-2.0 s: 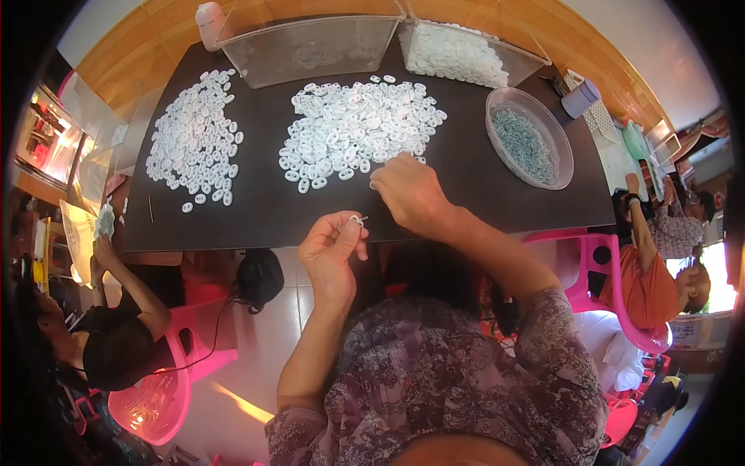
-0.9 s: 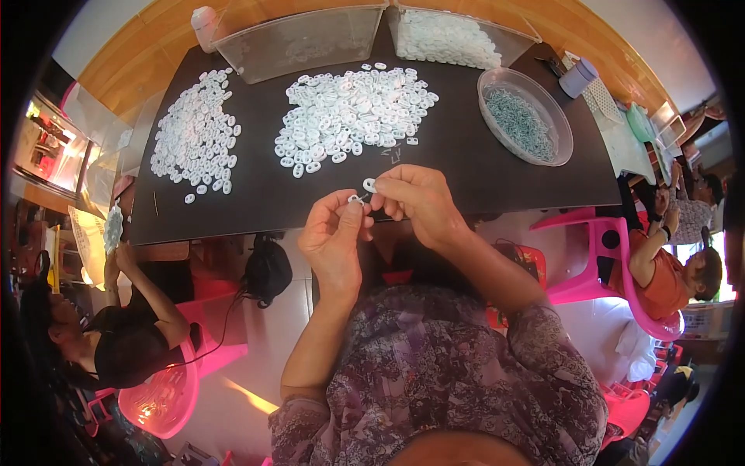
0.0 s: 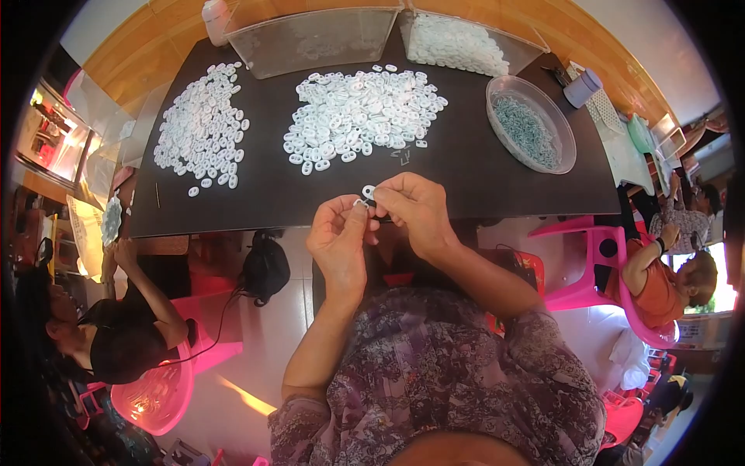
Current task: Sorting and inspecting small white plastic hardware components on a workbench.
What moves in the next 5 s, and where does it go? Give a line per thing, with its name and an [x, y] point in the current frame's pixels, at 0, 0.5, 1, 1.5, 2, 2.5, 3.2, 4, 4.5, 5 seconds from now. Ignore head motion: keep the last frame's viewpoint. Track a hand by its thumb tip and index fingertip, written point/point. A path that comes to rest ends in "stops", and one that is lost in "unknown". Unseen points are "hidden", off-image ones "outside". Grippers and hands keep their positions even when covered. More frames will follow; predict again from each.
white oval two-hole plastic piece: [369, 192] [367, 195] [368, 199] [362, 198] [360, 197] [361, 200] [359, 203] [354, 205] stops
right hand: [381, 191]/[379, 194] [380, 194]/[380, 199] [381, 198]/[381, 203] [376, 204]/[375, 197] [375, 209]/[370, 187] [372, 209]/[371, 192] [369, 201]/[368, 200] [366, 212]/[365, 201] [362, 215]/[362, 199] [360, 218]/[362, 203]

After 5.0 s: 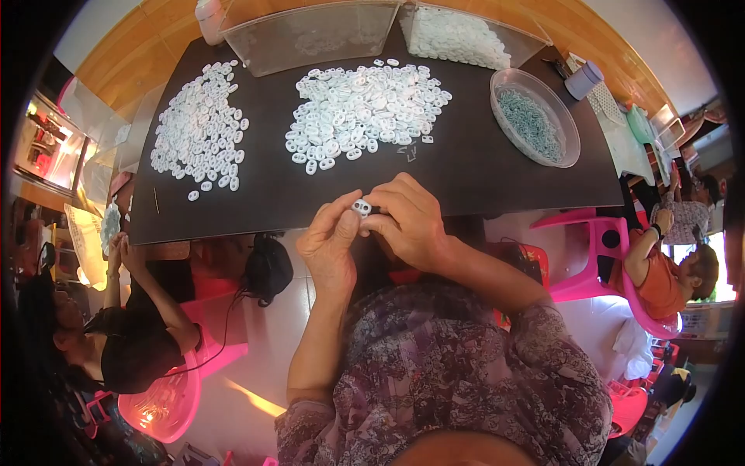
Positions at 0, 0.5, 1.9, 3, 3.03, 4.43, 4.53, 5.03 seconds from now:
white oval plastic piece with metal spring: [361, 210] [362, 212] [357, 215] [351, 215] [351, 215] [356, 223] [355, 221] [354, 230]
white oval two-hole plastic piece: [362, 207] [362, 211] [357, 214] [351, 214] [351, 214] [356, 222] [355, 219] [354, 229]
left hand: [353, 209]/[355, 195] [346, 211]/[354, 203] [338, 208]/[346, 202] [341, 215]/[344, 201] [340, 215]/[343, 201] [342, 222]/[348, 216] [338, 219]/[347, 215] [337, 230]/[343, 222]
right hand: [368, 217]/[371, 203] [366, 223]/[370, 206] [360, 222]/[360, 203] [354, 226]/[358, 205] [354, 227]/[358, 207] [353, 228]/[361, 211] [351, 227]/[359, 210] [346, 238]/[357, 220]

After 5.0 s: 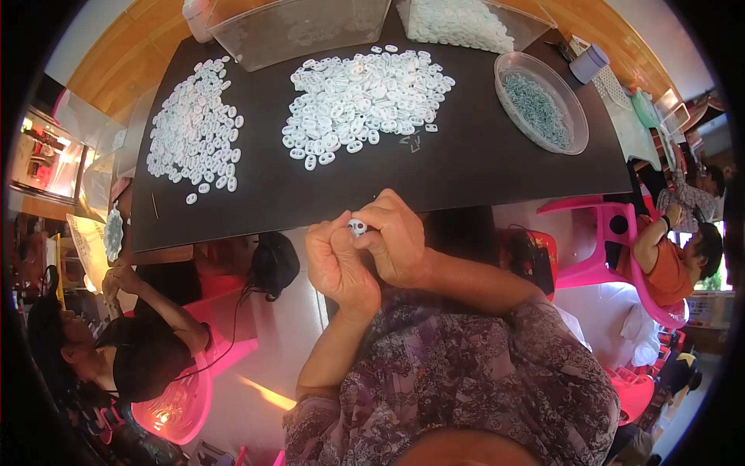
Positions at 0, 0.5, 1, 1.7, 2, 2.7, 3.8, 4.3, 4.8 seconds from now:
white oval plastic piece with metal spring: [357, 228] [351, 229] [388, 175] hidden hidden hidden hidden hidden hidden
white oval two-hole plastic piece: [357, 227] [351, 228] [388, 175] hidden hidden hidden hidden hidden hidden
small metal wire spring: hidden hidden hidden hidden hidden hidden [467, 139] [480, 143] [484, 142]
left hand: [339, 229]/[345, 219] [337, 229]/[343, 222] [348, 196]/[351, 184] [414, 153]/[421, 134] [405, 162]/[416, 140] [389, 150]/[393, 138] [444, 150]/[444, 147] [453, 145]/[454, 138] [452, 154]/[456, 143]
right hand: [350, 236]/[360, 218] [348, 237]/[355, 219] [396, 179]/[399, 172] outside outside [421, 137]/[423, 136] [474, 143]/[475, 139] [485, 148]/[484, 141] [489, 148]/[490, 141]

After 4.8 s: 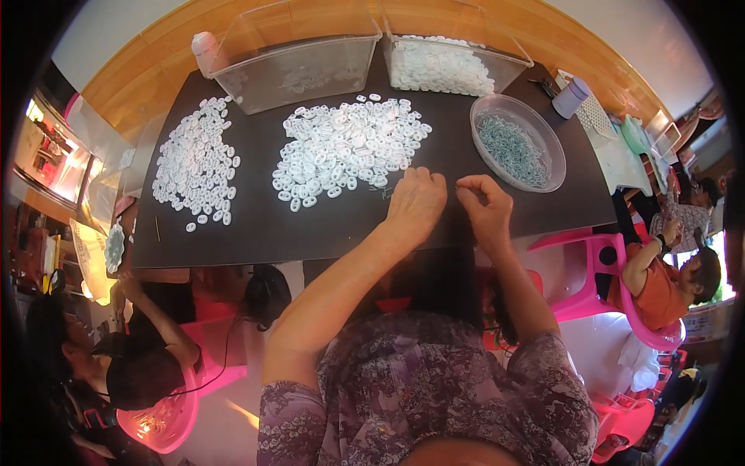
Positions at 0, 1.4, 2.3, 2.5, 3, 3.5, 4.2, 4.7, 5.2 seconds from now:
white oval two-hole plastic piece: hidden [356, 218] [345, 225] [343, 226] [334, 228] [334, 229] [327, 220] [323, 217] hidden
small metal wire spring: [456, 186] [364, 217] [353, 224] [351, 223] [342, 226] [340, 224] [337, 220] [331, 216] hidden
left hand: [427, 198]/[431, 188] [357, 219]/[361, 213] [347, 224]/[352, 224] [345, 224]/[349, 227] [334, 227]/[340, 224] [336, 231]/[340, 227] [326, 221]/[330, 217] [321, 217]/[324, 212] unknown
right hand: [461, 191]/[462, 185] [371, 220]/[371, 210] [356, 229]/[356, 220] [354, 226]/[354, 218] [351, 229]/[351, 222] [344, 229]/[348, 230] [387, 175]/[384, 173] [370, 178]/[372, 173] [363, 180]/[362, 175]

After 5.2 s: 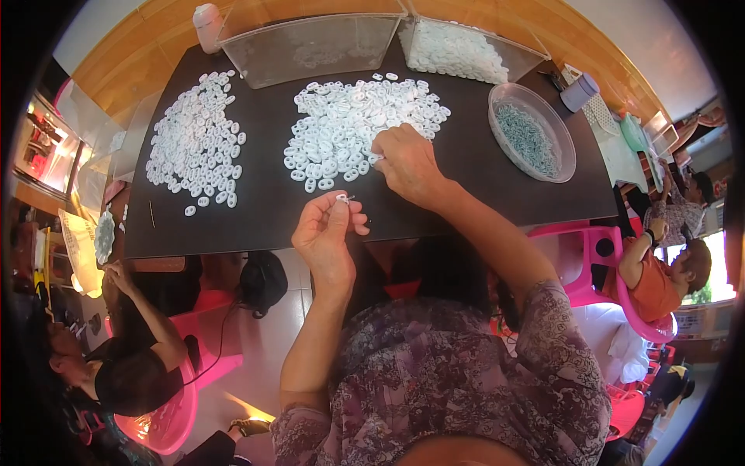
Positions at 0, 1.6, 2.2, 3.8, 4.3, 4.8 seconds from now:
right hand: [381, 160]/[381, 155] [370, 203]/[363, 195] [373, 196]/[366, 189] [371, 201]/[364, 195] [368, 203]/[361, 198] [367, 206]/[360, 198]

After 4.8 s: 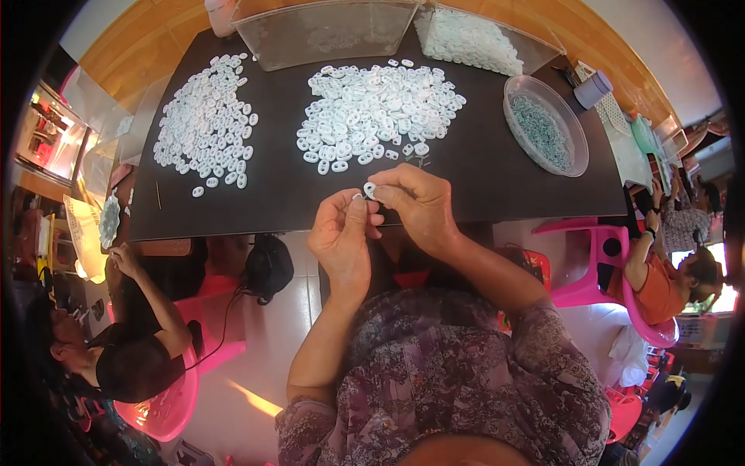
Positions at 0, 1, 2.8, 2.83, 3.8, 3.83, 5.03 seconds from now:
white oval two-hole plastic piece: [357, 198] [361, 196] [367, 201] [367, 201] [367, 198] [368, 198] [376, 197]
right hand: [381, 189]/[374, 181] [381, 192]/[371, 185] [379, 198]/[371, 187] [379, 198]/[371, 188] [377, 204]/[374, 185] [377, 205]/[374, 185] [383, 206]/[385, 184]

